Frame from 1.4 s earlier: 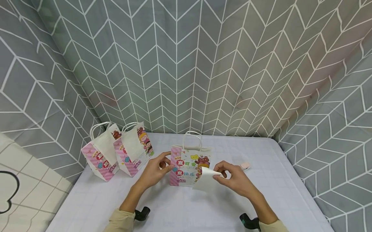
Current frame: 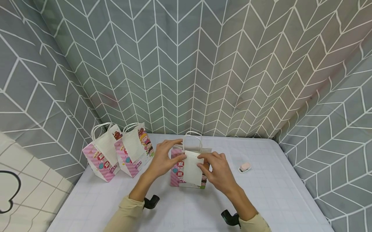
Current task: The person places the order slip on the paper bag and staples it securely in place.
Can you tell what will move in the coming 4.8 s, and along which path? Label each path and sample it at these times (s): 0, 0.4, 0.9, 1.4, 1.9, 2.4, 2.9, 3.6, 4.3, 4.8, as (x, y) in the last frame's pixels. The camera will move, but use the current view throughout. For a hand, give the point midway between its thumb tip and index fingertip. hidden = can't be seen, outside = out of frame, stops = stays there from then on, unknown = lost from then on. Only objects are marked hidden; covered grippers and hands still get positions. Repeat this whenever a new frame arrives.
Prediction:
right hand: (197, 164) (195, 164) (195, 162) (201, 153) (200, 153) (201, 153) (206, 150) (246, 162) (245, 164) (241, 164)

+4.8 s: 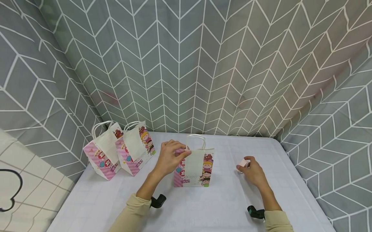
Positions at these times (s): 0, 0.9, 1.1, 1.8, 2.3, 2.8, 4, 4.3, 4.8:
small pink stapler: (244, 164) (230, 147) (223, 138) (201, 140) (197, 144) (196, 146) (197, 148) stops
right hand: (242, 164) (226, 146) (220, 137) (198, 139) (193, 144) (191, 147) (193, 150) stops

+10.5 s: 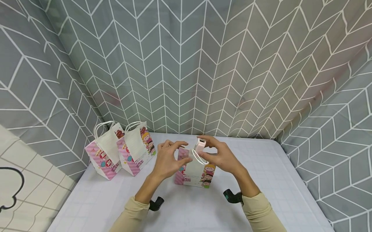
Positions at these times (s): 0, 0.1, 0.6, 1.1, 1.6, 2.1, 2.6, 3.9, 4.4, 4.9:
pink cartoon paper bag: (195, 169) (195, 169) (195, 168) (195, 167) (194, 167) (193, 165) (189, 161) (179, 150) (177, 149) (176, 147)
white order slip: (195, 164) (196, 164) (195, 164) (196, 163) (195, 161) (193, 160) (189, 156) (178, 145) (177, 143) (176, 142)
small pink stapler: (200, 146) (201, 145) (204, 142) (208, 139) (214, 137) (219, 136) (221, 139) (226, 153) (224, 160) (225, 160)
left hand: (189, 154) (187, 153) (184, 155) (181, 160) (179, 161) (177, 162) (173, 159) (163, 154) stops
right hand: (198, 147) (198, 146) (203, 142) (208, 139) (216, 136) (220, 135) (221, 138) (225, 152) (224, 159) (225, 159)

